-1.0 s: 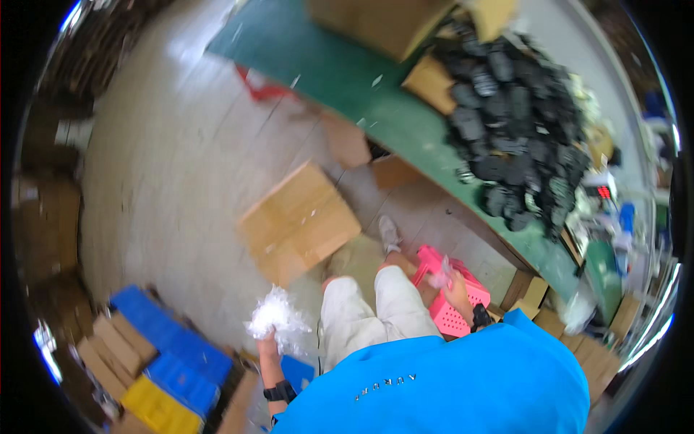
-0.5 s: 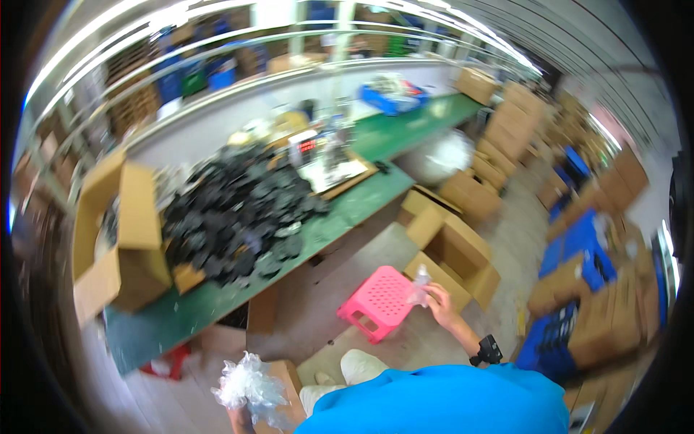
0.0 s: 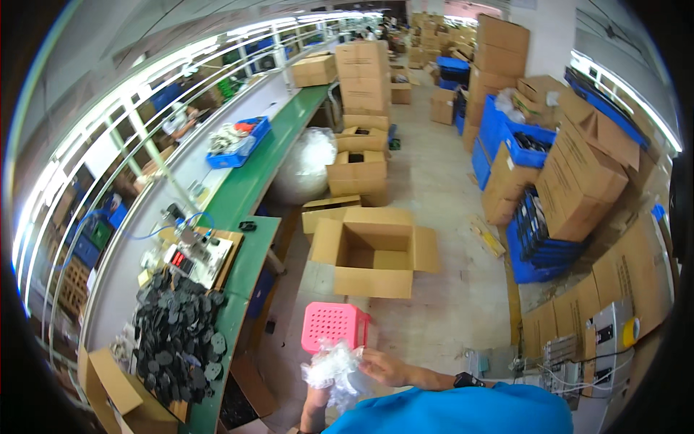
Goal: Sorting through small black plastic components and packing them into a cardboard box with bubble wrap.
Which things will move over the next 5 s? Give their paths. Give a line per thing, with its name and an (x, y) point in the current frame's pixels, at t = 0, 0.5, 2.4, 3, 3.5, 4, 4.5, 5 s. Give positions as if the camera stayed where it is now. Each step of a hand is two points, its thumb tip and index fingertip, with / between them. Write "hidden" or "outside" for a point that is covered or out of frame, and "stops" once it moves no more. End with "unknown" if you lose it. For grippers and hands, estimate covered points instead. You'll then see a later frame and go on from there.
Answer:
bunch of crumpled clear plastic wrap: (336, 371) (427, 303) (408, 124) (389, 115) (370, 115) (366, 124) (357, 135) (306, 134)
left hand: (335, 372)/(336, 357) (428, 310)/(432, 297) (405, 123)/(403, 124) (387, 113)/(382, 116) (366, 112)/(362, 117) (364, 124)/(361, 127) (353, 134)/(351, 140) (310, 134)/(307, 137)
right hand: (361, 366)/(351, 360) (446, 296)/(433, 296) (451, 102)/(448, 104) (420, 39)/(417, 39) (400, 33)/(394, 32) (381, 34)/(376, 34) (343, 95)/(342, 97) (325, 133)/(327, 137)

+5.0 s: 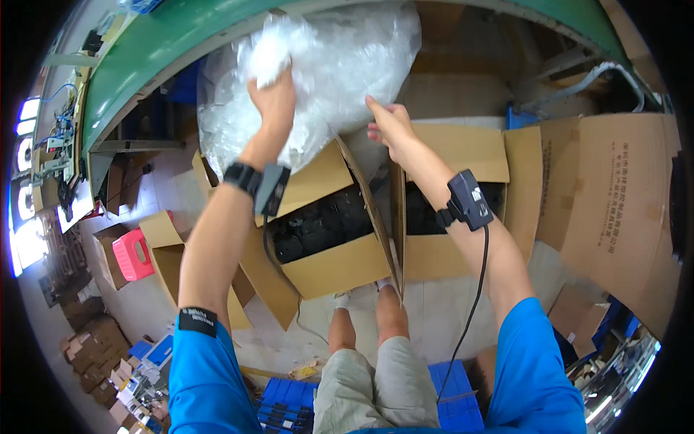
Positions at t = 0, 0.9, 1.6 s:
left hand: (283, 64)/(277, 56) (362, 80)/(362, 61) (360, 79)/(366, 69)
right hand: (367, 100)/(382, 106) (370, 99)/(365, 100) (371, 101)/(366, 105)

